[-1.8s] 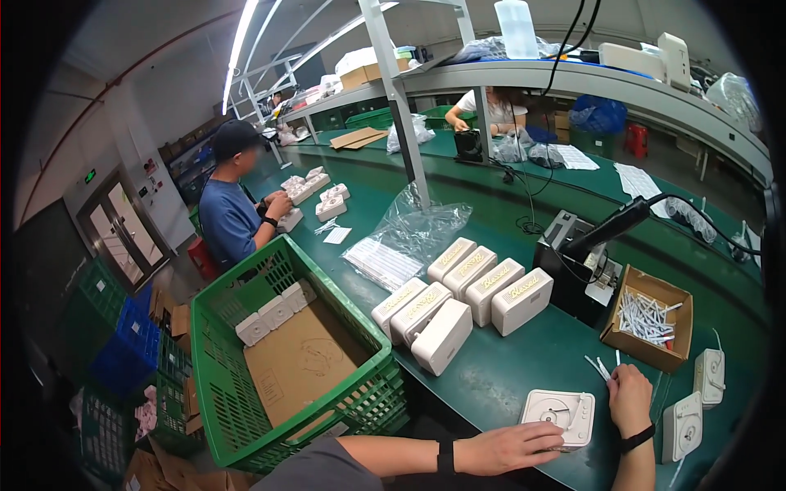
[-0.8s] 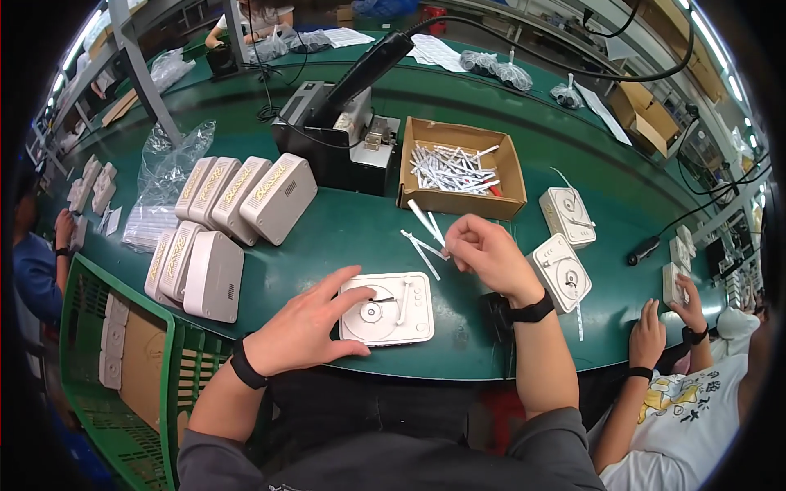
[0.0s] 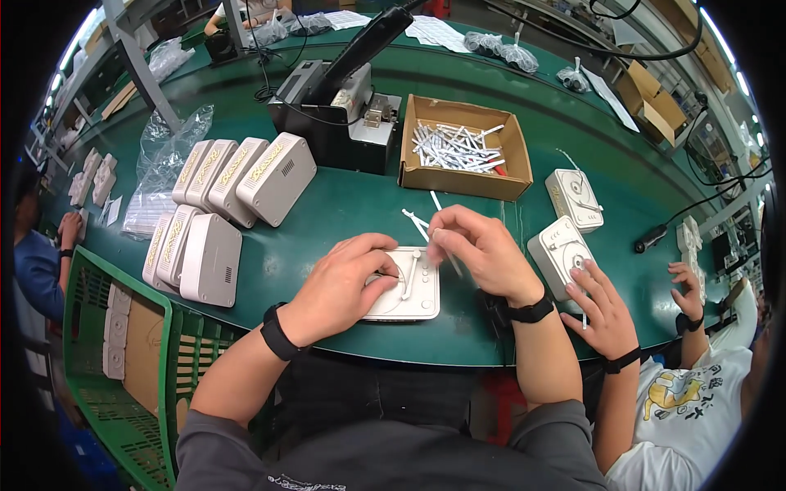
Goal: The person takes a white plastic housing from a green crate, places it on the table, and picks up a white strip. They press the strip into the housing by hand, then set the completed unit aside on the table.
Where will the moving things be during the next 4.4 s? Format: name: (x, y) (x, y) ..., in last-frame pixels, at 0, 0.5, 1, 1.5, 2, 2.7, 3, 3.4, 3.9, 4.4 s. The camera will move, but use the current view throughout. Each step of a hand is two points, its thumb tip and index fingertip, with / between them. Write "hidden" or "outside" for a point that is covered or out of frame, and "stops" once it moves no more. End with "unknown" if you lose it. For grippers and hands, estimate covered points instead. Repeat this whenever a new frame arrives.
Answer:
thin white strip: (447, 254) (406, 260) (401, 262) (396, 262) (386, 271) (395, 283) (394, 282) (394, 285) (395, 287) (398, 277)
right hand: (436, 235)/(426, 233) (414, 264)/(405, 261) (409, 264)/(407, 258) (407, 267)/(403, 261) (406, 276)/(405, 270) (407, 289)/(404, 285) (406, 286)/(411, 287) (404, 290)/(400, 286) (403, 293)/(400, 290) (407, 281)/(404, 278)

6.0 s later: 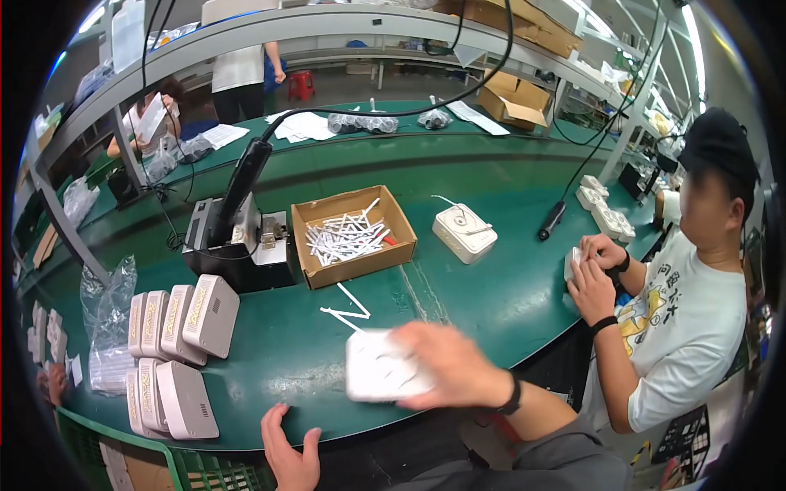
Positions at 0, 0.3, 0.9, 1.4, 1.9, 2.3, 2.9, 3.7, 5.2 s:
white turntable-style plastic housing: (388, 366) (491, 207) (487, 212) stops
white turntable-style plastic housing: (187, 400) (187, 400) (187, 400) (188, 401) (186, 401) (258, 411) (282, 394) (320, 370) (365, 354)
thin white strip: (348, 314) (348, 314) (348, 314) (348, 314) (340, 312) (353, 298) (351, 286) (342, 268) (377, 278)
left hand: (311, 433)/(285, 410) (316, 430)/(297, 417) (325, 425)/(308, 415) (208, 436)/(172, 417) (202, 431)/(175, 417) (279, 448)/(280, 440) (308, 431)/(264, 399) (301, 353)/(297, 333) (365, 355)/(364, 348)
right hand: (400, 399)/(389, 337) (489, 220)/(516, 197) (492, 214)/(495, 199) (343, 335)/(350, 313) (344, 315)/(354, 306) (351, 323)/(360, 317) (355, 298)/(352, 293) (349, 282)/(357, 277) (383, 278)/(378, 283)

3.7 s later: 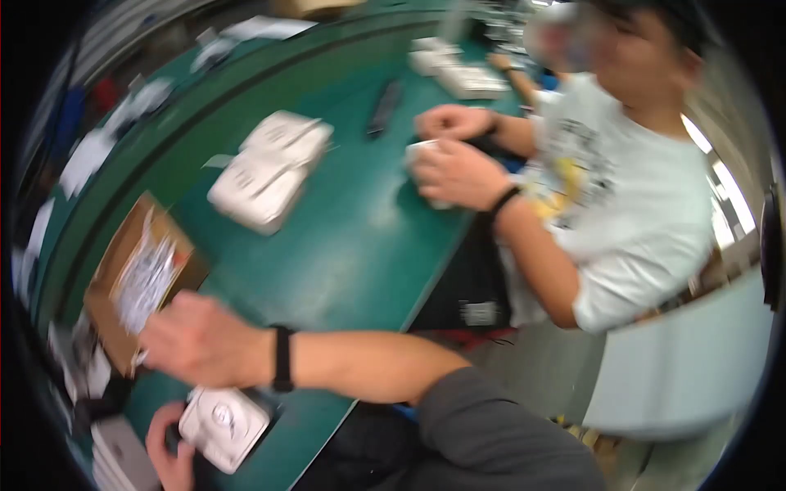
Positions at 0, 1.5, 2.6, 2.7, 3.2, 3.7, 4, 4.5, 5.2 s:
white turntable-style plastic housing: (225, 427) (240, 404) (229, 404) stops
thin white strip: (140, 357) (181, 331) (227, 394) (226, 392) (212, 413) (220, 410) (222, 412) (228, 409) (229, 414)
left hand: (194, 436)/(181, 407) (240, 408)/(234, 403) (228, 410)/(227, 402) (229, 409)/(227, 404) (226, 411)/(225, 409) (231, 411)/(228, 407) (233, 413)/(231, 410) stops
right hand: (164, 354)/(165, 343) (197, 313)/(201, 315) (240, 388)/(236, 386) (237, 386)/(234, 384) (234, 396)/(228, 392) (240, 396)/(237, 392) (245, 397)/(239, 393) (248, 407)/(244, 401) (246, 411)/(249, 406)

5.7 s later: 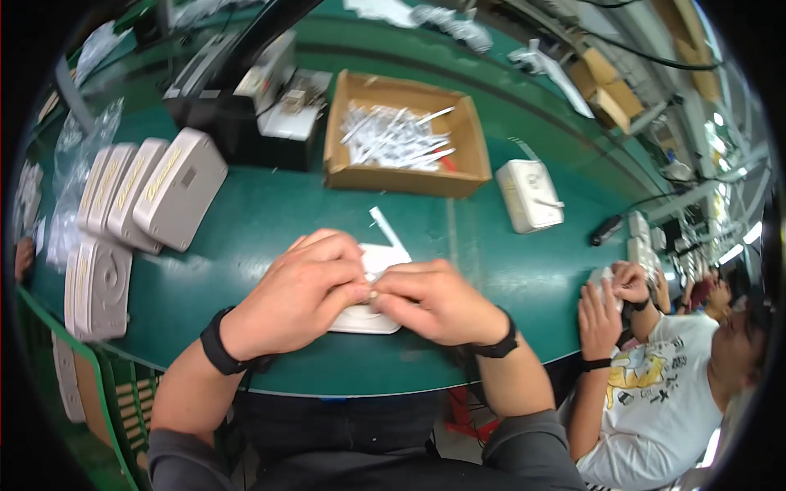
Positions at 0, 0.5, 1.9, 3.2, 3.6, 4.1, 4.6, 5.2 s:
white turntable-style plastic housing: (365, 288) (358, 315) (516, 201) stops
white turntable-style plastic housing: (182, 189) (182, 189) (182, 189) (327, 304) (374, 285) (315, 299) (305, 291) (358, 282)
thin white strip: (375, 293) hidden (533, 248) stops
thin white strip: (389, 232) (389, 232) (430, 230) (436, 205) (438, 200) (404, 235) (412, 240) (422, 237)
left hand: (357, 296)/(352, 291) (317, 211)/(323, 215) (333, 237)/(326, 227) (302, 344)/(305, 282) (356, 329)/(365, 275) (360, 371)/(363, 331) (288, 347)/(295, 296) (351, 301)/(364, 269)
right hand: (375, 306)/(373, 298) (376, 357)/(391, 280) (426, 213)/(417, 210) (442, 213)/(439, 184) (443, 210)/(442, 182) (398, 244)/(407, 220) (413, 242)/(414, 227) (420, 238)/(426, 225)

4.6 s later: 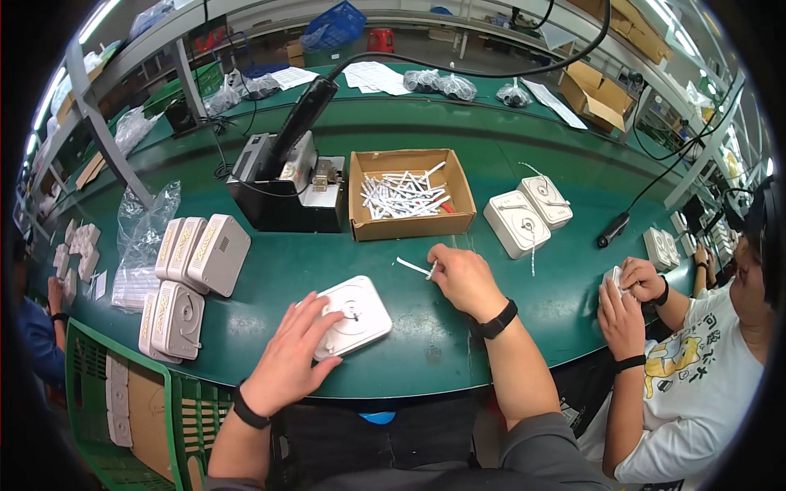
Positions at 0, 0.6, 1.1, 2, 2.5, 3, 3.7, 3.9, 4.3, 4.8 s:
white turntable-style plastic housing: (349, 317) (389, 306) stops
thin white strip: (432, 271) (439, 268) (428, 251) (415, 265) (404, 273) (401, 272) (399, 272) (402, 269) (397, 284) (398, 307)
left hand: (337, 360)/(340, 317) (384, 319)/(391, 293) (395, 311)/(396, 294) (393, 305)/(390, 288) (396, 317)/(394, 302) (394, 302)/(387, 295) (396, 309)/(396, 299) (394, 305)/(394, 297) (390, 292)/(388, 279) (374, 281)/(371, 276)
right hand: (435, 274)/(434, 262) (440, 270)/(444, 258) (433, 263)/(435, 259) (418, 279)/(415, 266) (414, 280)/(410, 269) (411, 278)/(410, 273) (408, 279)/(406, 271) (411, 273)/(410, 267) (406, 286)/(403, 284) (406, 304)/(402, 308)

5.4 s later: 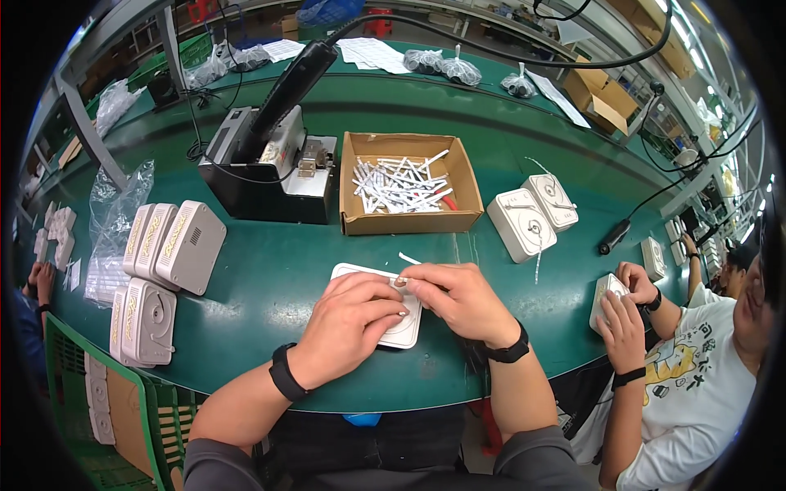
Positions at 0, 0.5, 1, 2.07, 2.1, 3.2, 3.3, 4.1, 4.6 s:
white turntable-style plastic housing: (378, 307) (366, 299) (363, 299) (368, 296) (370, 296) (369, 291) (365, 295) (362, 303) (549, 300)
thin white strip: (400, 281) (407, 273) (397, 288) (395, 305) (396, 305) (398, 316) (395, 315) hidden hidden
left hand: (394, 320)/(399, 310) (371, 299)/(379, 289) (376, 302)/(378, 294) (381, 307)/(381, 301) (381, 306)/(381, 301) (386, 317)/(382, 314) (386, 317)/(381, 314) (325, 232)/(317, 240) (338, 244)/(329, 248)
right hand: (412, 285)/(404, 278) (416, 277)/(412, 271) (408, 291)/(403, 285) (403, 307)/(400, 304) (403, 307)/(401, 304) (400, 322)/(393, 316) (401, 321)/(395, 314) (378, 351)/(389, 284) (531, 332)/(573, 297)

